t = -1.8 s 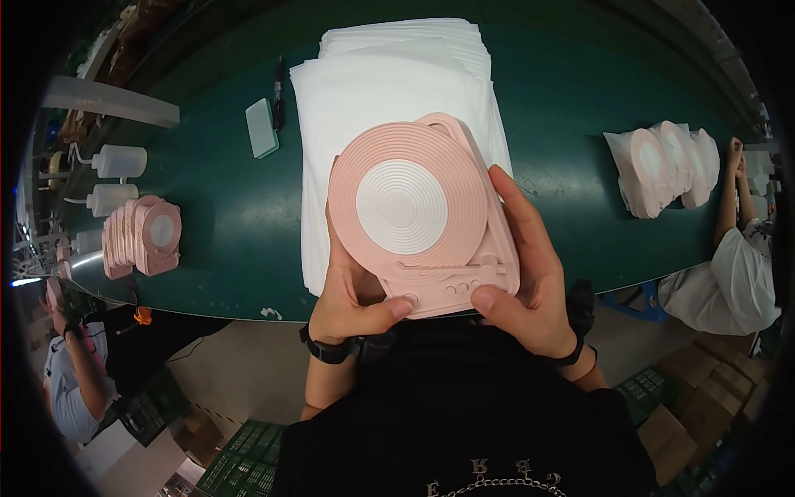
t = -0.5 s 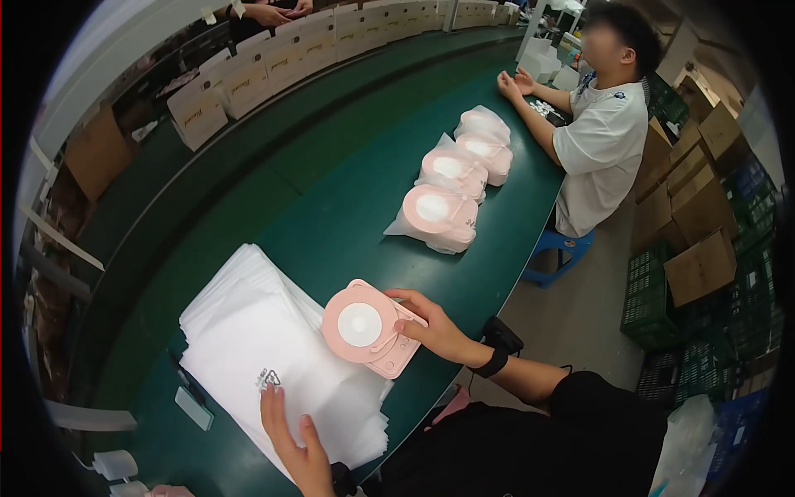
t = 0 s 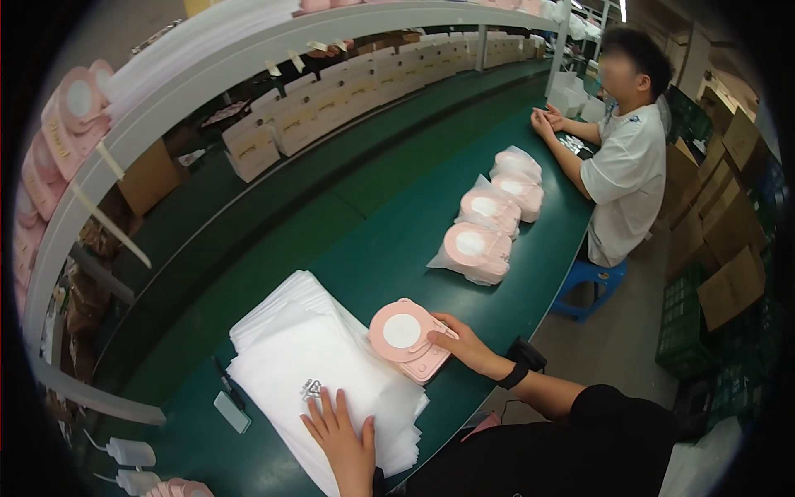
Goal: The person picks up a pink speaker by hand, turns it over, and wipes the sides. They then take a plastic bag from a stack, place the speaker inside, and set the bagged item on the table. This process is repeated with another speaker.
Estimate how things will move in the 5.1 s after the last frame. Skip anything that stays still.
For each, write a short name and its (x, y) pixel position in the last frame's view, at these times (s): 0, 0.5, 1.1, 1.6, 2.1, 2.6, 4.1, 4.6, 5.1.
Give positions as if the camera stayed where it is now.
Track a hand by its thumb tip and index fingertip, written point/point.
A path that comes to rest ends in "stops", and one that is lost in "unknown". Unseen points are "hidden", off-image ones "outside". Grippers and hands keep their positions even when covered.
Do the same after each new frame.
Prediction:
pink record-player-style speaker: (410, 339) (468, 205) (459, 168) (450, 137) (419, 167) (407, 243) (460, 358) (453, 386) (442, 421)
translucent white plastic bag: (323, 385) (323, 385) (323, 385) (323, 385) (323, 385) (323, 385) (342, 389) (357, 411) (345, 388)
left hand: (366, 422)/(336, 396) (369, 415)/(335, 393) (370, 414)/(358, 397) (361, 415)/(339, 394) (374, 410)/(327, 393) (384, 417)/(362, 412) (343, 426)/(336, 420) (352, 419)/(359, 415) (374, 424)/(373, 416)
right hand: (429, 335)/(425, 318) (521, 231)/(513, 198) unknown

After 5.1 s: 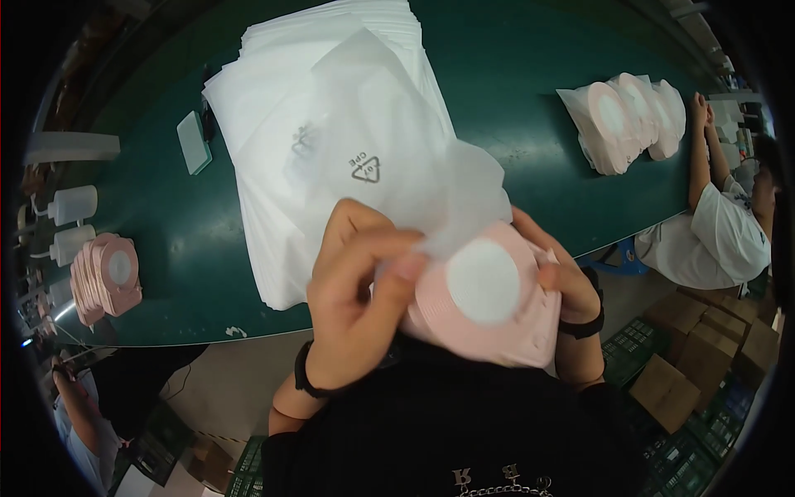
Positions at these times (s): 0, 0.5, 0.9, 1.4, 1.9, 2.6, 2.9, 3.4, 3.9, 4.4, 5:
pink record-player-style speaker: (484, 296) (447, 218) (302, 178) (399, 190) (572, 228) (514, 212) (568, 163) (574, 142) (576, 150) stops
pink record-player-style speaker: hidden hidden hidden hidden hidden hidden (122, 308) (130, 278) (233, 315) (316, 211) (360, 205)
translucent white plastic bag: (391, 162) (404, 200) (265, 176) (194, 275) (597, 207) (513, 213) (563, 162) (570, 142) (572, 150) stops
left hand: (408, 252)/(411, 236) (481, 317)/(471, 308) (181, 246)/(210, 193) unknown
right hand: (545, 272)/(494, 205) (492, 263)/(554, 146) (406, 249)/(385, 105) (226, 278)/(221, 270) (444, 26)/outside (564, 208)/(540, 175) (594, 161)/(573, 149) (604, 140)/(604, 131) (458, 260)/(442, 149) (433, 288)/(405, 189) (450, 232)/(421, 159)

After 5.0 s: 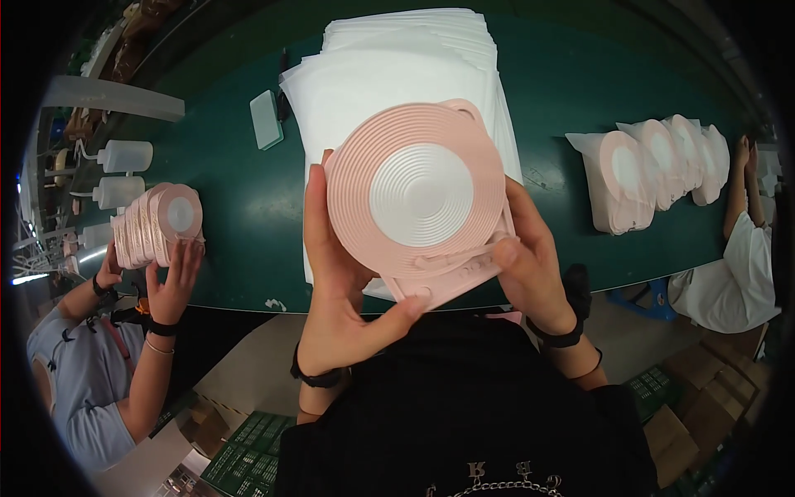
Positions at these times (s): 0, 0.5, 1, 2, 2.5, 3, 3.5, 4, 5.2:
pink record-player-style speaker: (422, 205) (598, 181) (601, 176) (479, 218) (527, 330) (495, 231) (421, 192) (219, 294) (280, 329)
translucent white plastic bag: (385, 93) (385, 93) (413, 171) (392, 160) (432, 187) (463, 184) (382, 193) (218, 291) (267, 347)
left hand: (421, 306)/(295, 168) (421, 257)/(425, 204) (434, 251)/(434, 215) (420, 207)/(430, 201) (419, 167)/(430, 168) (495, 238)/(494, 231) (314, 183)/(340, 169) (84, 262)/(129, 217) (205, 283)/(225, 220)
right hand: (500, 241)/(479, 172) (546, 201)/(547, 205) (648, 235)/(615, 182) (549, 233)/(489, 204) (603, 284)/(521, 259) (513, 280)/(533, 192) (494, 202)/(450, 142) (276, 311)/(275, 312) (383, 289)/(360, 277)

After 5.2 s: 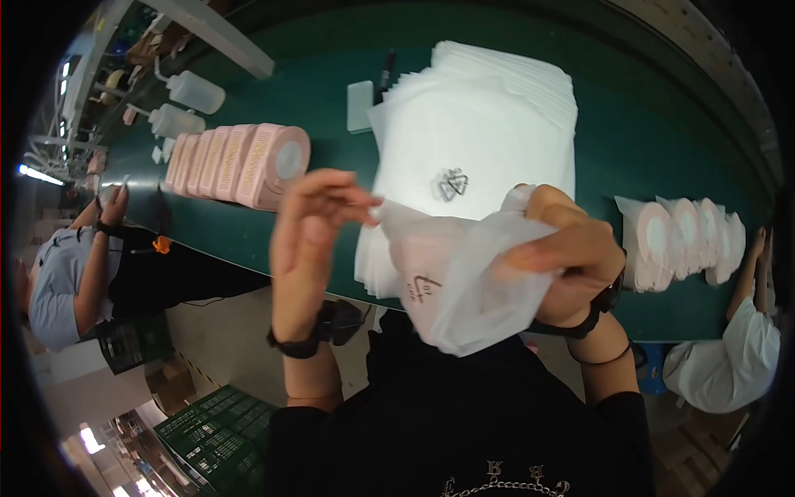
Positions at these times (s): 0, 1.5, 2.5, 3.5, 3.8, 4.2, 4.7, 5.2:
pink record-player-style speaker: (450, 271) (553, 254) (664, 253) (678, 186) stops
pink record-player-style speaker: (281, 166) (281, 166) (281, 166) (309, 184) (375, 231) (462, 212) (546, 218) (634, 207)
translucent white plastic bag: (460, 276) (545, 246) (659, 245) (675, 182) stops
left hand: (319, 223)/(346, 175) (502, 308)/(530, 300) (353, 196)/(345, 166) (312, 213)/(283, 173) (299, 256)/(318, 205) (435, 271)/(411, 173) (439, 292)/(419, 170) (468, 257)/(475, 202)
right hand: (497, 273)/(498, 254) (535, 312)/(526, 263) (629, 283)/(679, 270) (630, 230)/(655, 203) (443, 315)/(476, 200) (496, 270)/(515, 200) (577, 217)/(520, 201) (606, 217)/(606, 184)

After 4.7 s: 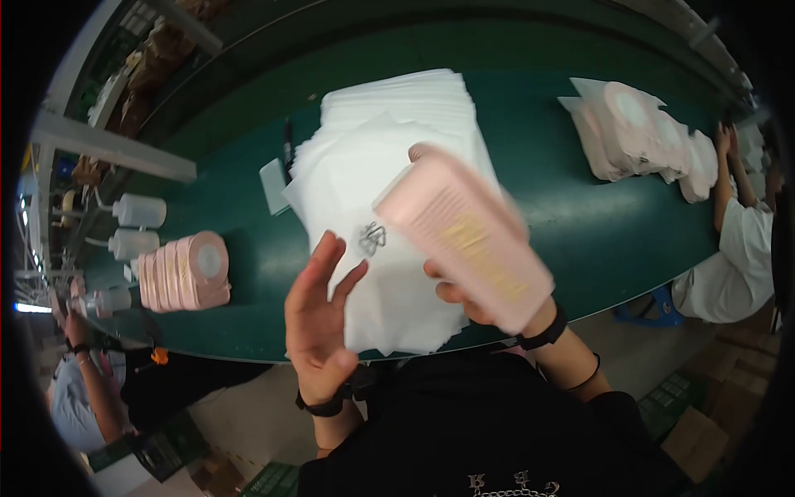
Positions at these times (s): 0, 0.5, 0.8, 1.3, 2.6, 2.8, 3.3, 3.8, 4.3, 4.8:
pink record-player-style speaker: (466, 236) (565, 189) (590, 219) (698, 255) (450, 304) (503, 257) (460, 285) (580, 250) (464, 263) (469, 237)
translucent white plastic bag: (373, 230) (373, 230) (373, 230) (373, 230) (368, 217) (338, 200) (372, 206) (396, 228) (361, 216) (414, 194)
left hand: (365, 354)/(308, 258) (412, 295)/(397, 244) (415, 295)/(399, 251) (440, 298)/(436, 279) (368, 267)/(371, 255) (355, 252)/(354, 249) (397, 258)/(401, 241) (340, 234)/(361, 210) (404, 238)/(407, 221) (437, 283)/(449, 260)
right hand: (493, 225)/(431, 233) (524, 213)/(504, 187) (593, 215)/(544, 189) (702, 267)/(676, 208) (489, 263)/(441, 241) (538, 224)/(488, 218) (501, 252)/(447, 240) (623, 248)/(571, 198) (500, 260)/(485, 230) (504, 253)/(499, 207)

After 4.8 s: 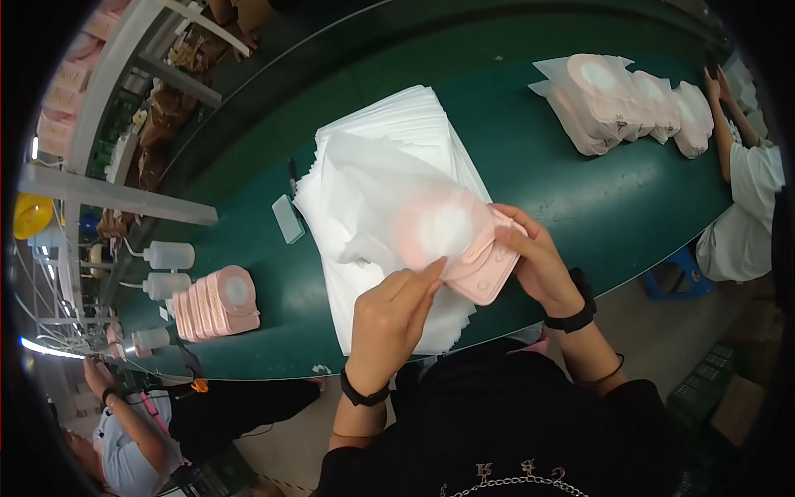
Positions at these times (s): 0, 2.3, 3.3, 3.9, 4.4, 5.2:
pink record-player-style speaker: (457, 241) (328, 312) (518, 269) (566, 206) stops
translucent white plastic bag: (404, 211) (303, 340) (516, 269) (561, 203) stops
left hand: (427, 286)/(434, 264) (309, 345)/(308, 326) (508, 300)/(537, 223) (382, 319)/(377, 253) (389, 277)/(360, 246) (370, 274)/(314, 230)
right hand: (491, 250)/(485, 208) (245, 389)/(250, 388) (543, 278)/(511, 248) (632, 76)/(630, 34) unknown

